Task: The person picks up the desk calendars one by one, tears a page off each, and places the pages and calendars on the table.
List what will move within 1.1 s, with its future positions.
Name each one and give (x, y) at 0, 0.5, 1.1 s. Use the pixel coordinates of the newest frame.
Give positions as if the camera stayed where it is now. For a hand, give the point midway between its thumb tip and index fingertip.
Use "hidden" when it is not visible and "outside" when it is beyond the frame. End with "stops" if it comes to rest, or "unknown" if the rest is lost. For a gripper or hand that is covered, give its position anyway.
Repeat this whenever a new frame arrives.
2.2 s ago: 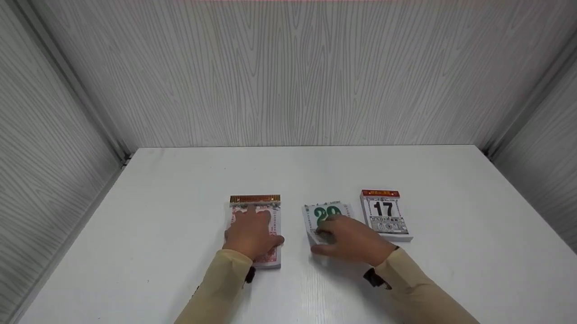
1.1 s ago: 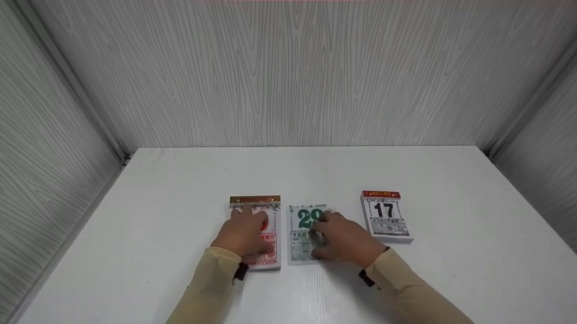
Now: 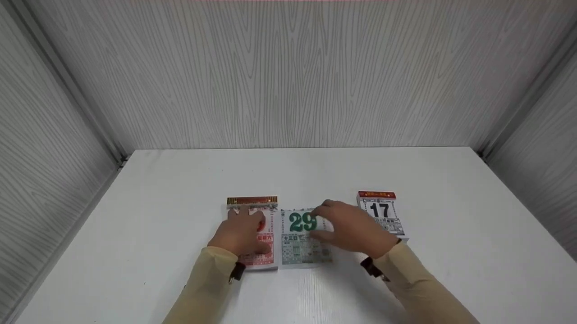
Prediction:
left hand: (264, 232) (264, 228) (295, 196)
right hand: (308, 222) (360, 194) (375, 201)

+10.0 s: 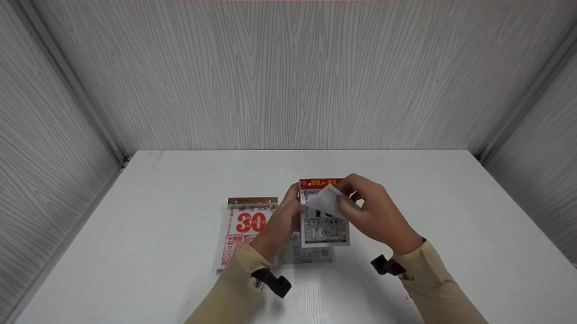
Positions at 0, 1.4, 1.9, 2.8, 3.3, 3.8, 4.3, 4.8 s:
black 17 calendar page: (325, 202) (321, 201) (318, 198) (316, 198) (318, 195) (323, 194) (332, 196) (338, 197)
left hand: (299, 186) (299, 173) stops
right hand: (332, 193) (314, 198) (312, 196) (312, 199) (317, 193) (320, 191) (325, 187) (332, 180)

